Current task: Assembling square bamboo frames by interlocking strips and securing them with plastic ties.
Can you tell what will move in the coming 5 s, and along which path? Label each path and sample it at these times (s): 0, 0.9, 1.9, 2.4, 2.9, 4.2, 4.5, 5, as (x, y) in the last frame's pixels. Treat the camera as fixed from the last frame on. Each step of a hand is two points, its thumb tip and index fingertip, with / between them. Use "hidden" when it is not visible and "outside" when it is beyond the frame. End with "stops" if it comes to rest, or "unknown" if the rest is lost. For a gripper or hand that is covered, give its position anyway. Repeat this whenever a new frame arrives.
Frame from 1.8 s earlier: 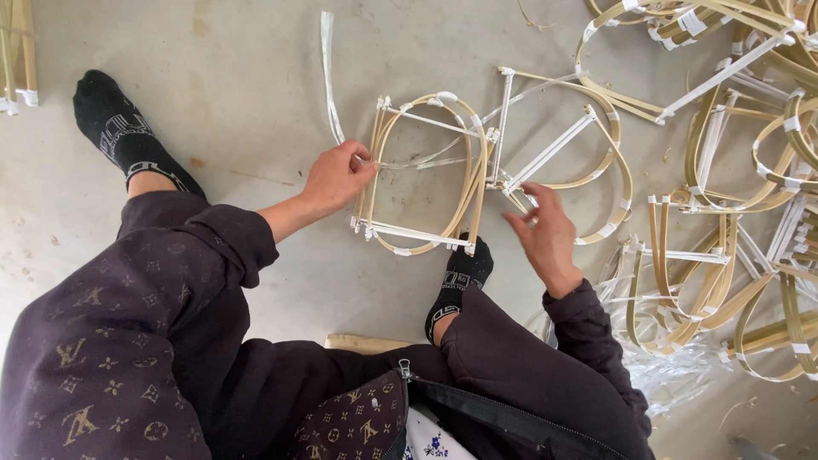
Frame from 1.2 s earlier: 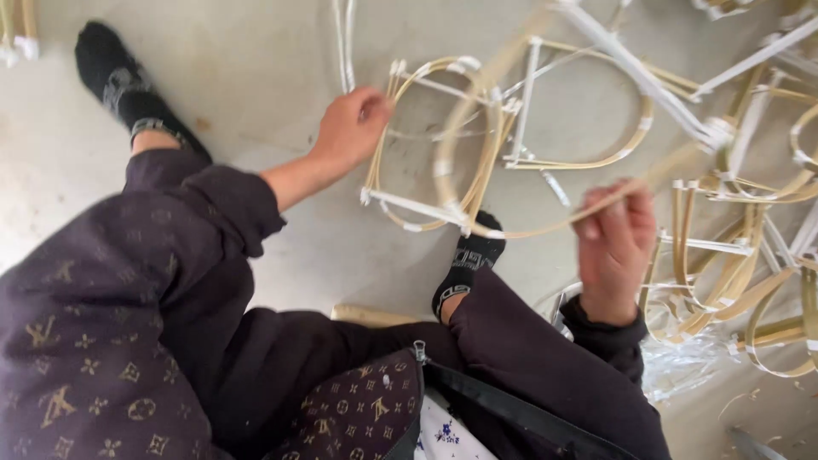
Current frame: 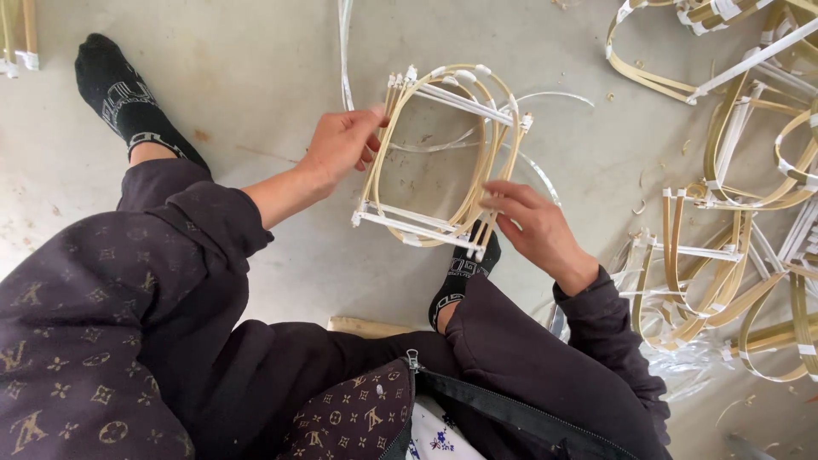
D-shaped bamboo frame: (690, 36) (594, 89) (451, 162) hidden hidden hidden hidden hidden
D-shaped bamboo frame: hidden hidden (770, 108) (451, 180) (438, 157) (438, 157) hidden hidden
D-shaped bamboo frame: hidden hidden (805, 175) (805, 175) (805, 175) (528, 129) (443, 148) (453, 164)
D-shaped bamboo frame: hidden hidden hidden outside outside outside outside (759, 157)
left hand: (381, 113)/(393, 130) (383, 133)/(386, 112) (386, 147)/(387, 114) (382, 148)/(375, 130) (385, 147)/(379, 111) (368, 94)/(386, 98) (390, 118)/(382, 95) (397, 138)/(398, 91)
right hand: (498, 217)/(486, 203) (602, 161)/(632, 156) (709, 183)/(723, 173) (537, 201)/(544, 189) (601, 141)/(618, 103) (627, 121)/(637, 102) (537, 93)/(559, 45) (673, 178)/(714, 175)

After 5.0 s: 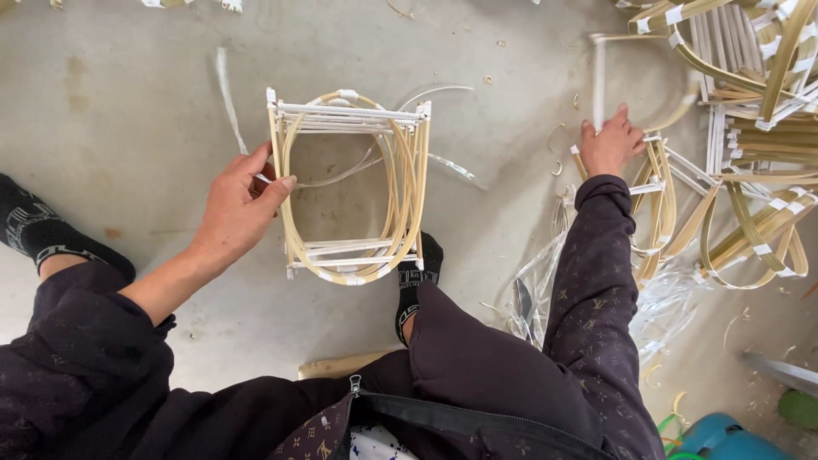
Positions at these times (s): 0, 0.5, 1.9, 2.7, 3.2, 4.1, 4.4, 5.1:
D-shaped bamboo frame: (643, 83) (595, 59) (331, 187) hidden hidden hidden hidden hidden
D-shaped bamboo frame: hidden hidden (546, 90) (365, 173) hidden hidden hidden hidden
D-shaped bamboo frame: hidden hidden hidden (564, 242) (493, 111) (346, 149) stops
left hand: (291, 182)/(280, 138) (282, 178)/(267, 132) (264, 160)/(271, 128) (274, 200)/(259, 149) (295, 194)/(273, 136) (195, 154)/(175, 125) (187, 162)/(173, 132) (202, 165)/(200, 138)
right hand: (584, 123)/(619, 109) (555, 165)/(564, 170) (633, 181)/(634, 162) (445, 181)/(437, 153) (543, 143)/(543, 129) (361, 296)/(328, 278) (363, 293)/(334, 279) (418, 282)/(383, 270)

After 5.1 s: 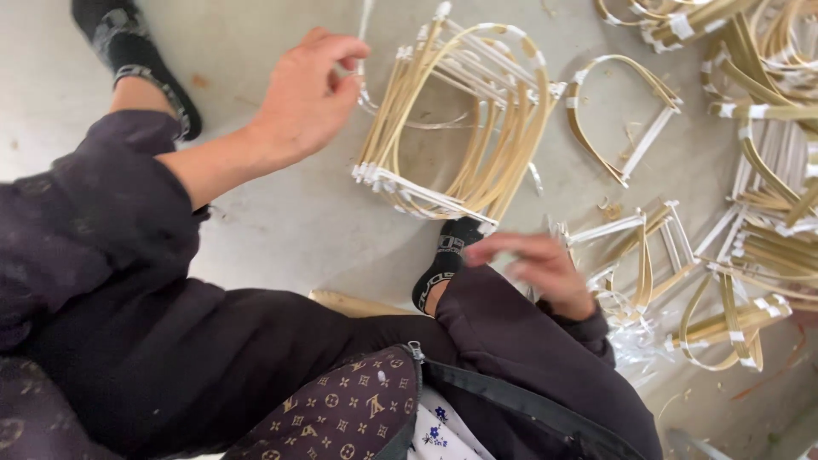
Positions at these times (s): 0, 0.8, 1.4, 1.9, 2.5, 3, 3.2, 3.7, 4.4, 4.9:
small D-shaped bamboo frame: (622, 118) (664, 114) (562, 136) (611, 157) stops
bunch of D-shaped bamboo frames: hidden hidden hidden (646, 260) (730, 243) (643, 205) (615, 191) (583, 152) (593, 215) (519, 193)
D-shaped bamboo frame: hidden hidden hidden hidden hidden (630, 188) (515, 92) (511, 29) (793, 74) (695, 79)
left hand: (353, 81)/(363, 56) (379, 95)/(387, 76) (473, 110)/(474, 35) (434, 93)/(438, 54) (489, 150)/(501, 107) (603, 289)/(648, 274) (555, 238)/(579, 222) (552, 220)/(592, 207) (493, 221)/(567, 179) (455, 165)/(496, 148)
right hand: (513, 271)/(479, 249) (611, 179)/(618, 170) (558, 199)/(567, 191) (628, 256)/(654, 253) (780, 241)/(767, 244) (624, 155)/(620, 135) (605, 254)/(576, 205) (553, 160)/(573, 124) outside (576, 243)/(568, 173)

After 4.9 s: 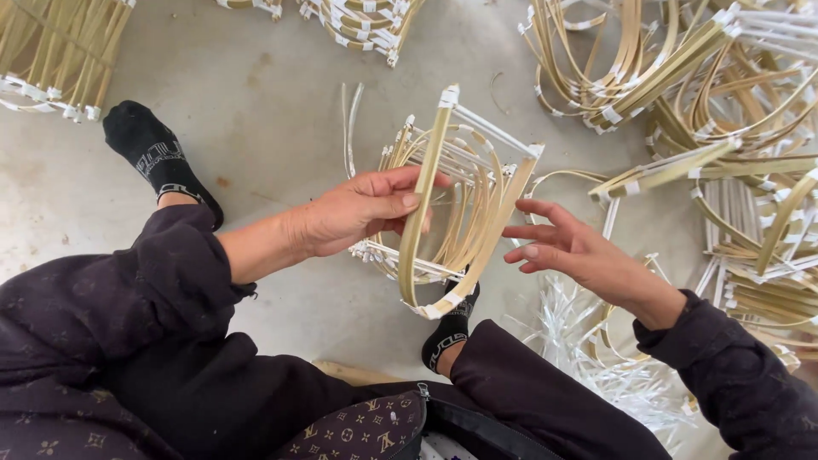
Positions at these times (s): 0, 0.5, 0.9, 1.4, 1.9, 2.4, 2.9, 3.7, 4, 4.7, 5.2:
bunch of D-shaped bamboo frames: (460, 202) (444, 194) (433, 188) (435, 204) (437, 212) (439, 217) (439, 217) hidden hidden hidden hidden
white plastic tie: (349, 141) (349, 141) (349, 141) (349, 141) (349, 141) (344, 174) (345, 195) (366, 199) (367, 202) (367, 205) (385, 197)
left hand: (420, 196)/(451, 184) (390, 189)/(390, 183) (385, 188)/(373, 167) (374, 178)/(386, 186) (365, 182)/(382, 198) (345, 181)/(334, 178) (306, 221)/(300, 227) (348, 201)/(354, 200) (351, 205)/(355, 204) (354, 207)/(359, 207) (354, 201)/(364, 198)
right hand: (528, 254)/(516, 204) (503, 239)/(495, 211) (499, 228)/(486, 206) (510, 203)/(463, 209) (479, 216)/(457, 217) (567, 183)/(553, 177) (419, 240)/(406, 229) (396, 225)/(392, 209) (397, 205)/(399, 196) (408, 221)/(405, 205) (424, 208)/(402, 202)

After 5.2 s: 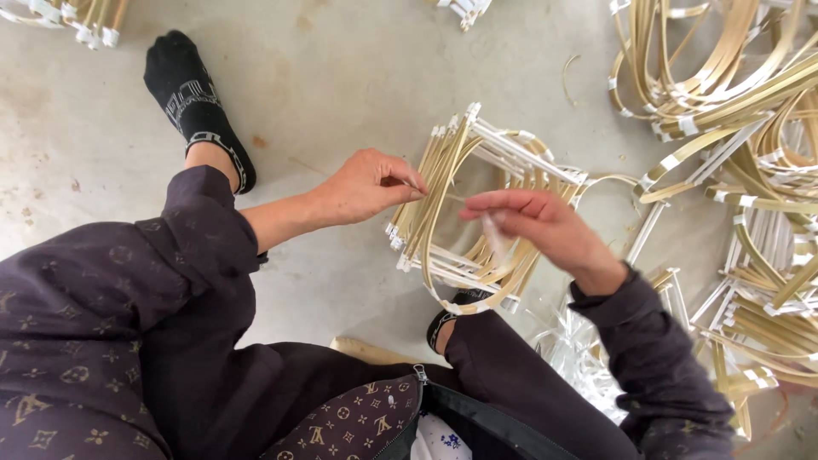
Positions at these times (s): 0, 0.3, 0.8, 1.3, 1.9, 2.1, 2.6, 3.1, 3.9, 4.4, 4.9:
white plastic tie: (454, 201) (445, 201) (449, 204) (453, 211) (459, 230) (468, 225) (478, 206) (467, 217) (475, 191) (464, 204) (449, 183)
left hand: (414, 193)/(425, 191) (429, 199)/(437, 197) (440, 197)/(443, 200) (432, 208)/(426, 209) (450, 233)/(456, 230) (452, 240)/(462, 236) (444, 217)/(455, 216) (440, 187)/(435, 214) (461, 191)/(448, 205) (472, 206)/(492, 188) (434, 178)/(433, 178)
right hand: (492, 220)/(468, 207) (452, 225)/(446, 216) (454, 220)/(446, 210) (465, 215)/(460, 199) (447, 225)/(447, 210) (455, 213)/(450, 218) (475, 191)/(465, 201) (505, 194)/(487, 212) (482, 201)/(470, 192) (441, 197)/(443, 188) (458, 203)/(459, 188)

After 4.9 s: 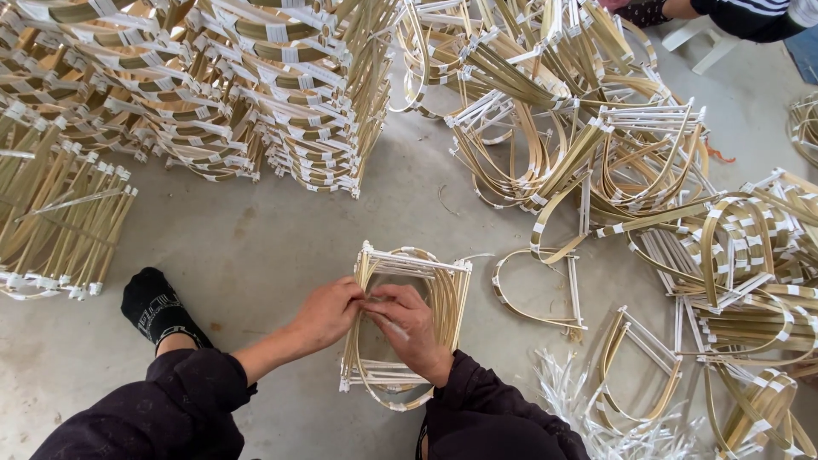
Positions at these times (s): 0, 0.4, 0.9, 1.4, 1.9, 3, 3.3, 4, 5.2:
white plastic tie: (367, 299) (368, 298) (361, 302) (363, 302) (372, 291) (334, 299) stops
white plastic tie: hidden hidden hidden hidden hidden (454, 335) (458, 338) (455, 348) (452, 352)
left hand: (361, 301)/(364, 301) (357, 308)/(354, 308) (355, 301)/(354, 298) (360, 305)/(351, 306) (369, 319)/(364, 307) (383, 343)/(382, 338) (377, 339)/(382, 335) (448, 380)/(457, 330) (450, 359)/(449, 358)
right hand: (373, 311)/(368, 300) (375, 298)/(370, 296) (368, 306)/(361, 305) (372, 306)/(364, 303) (388, 294)/(383, 279) (486, 344)/(490, 343) (509, 348)/(499, 346) (468, 357)/(464, 348) (454, 355)/(444, 336)

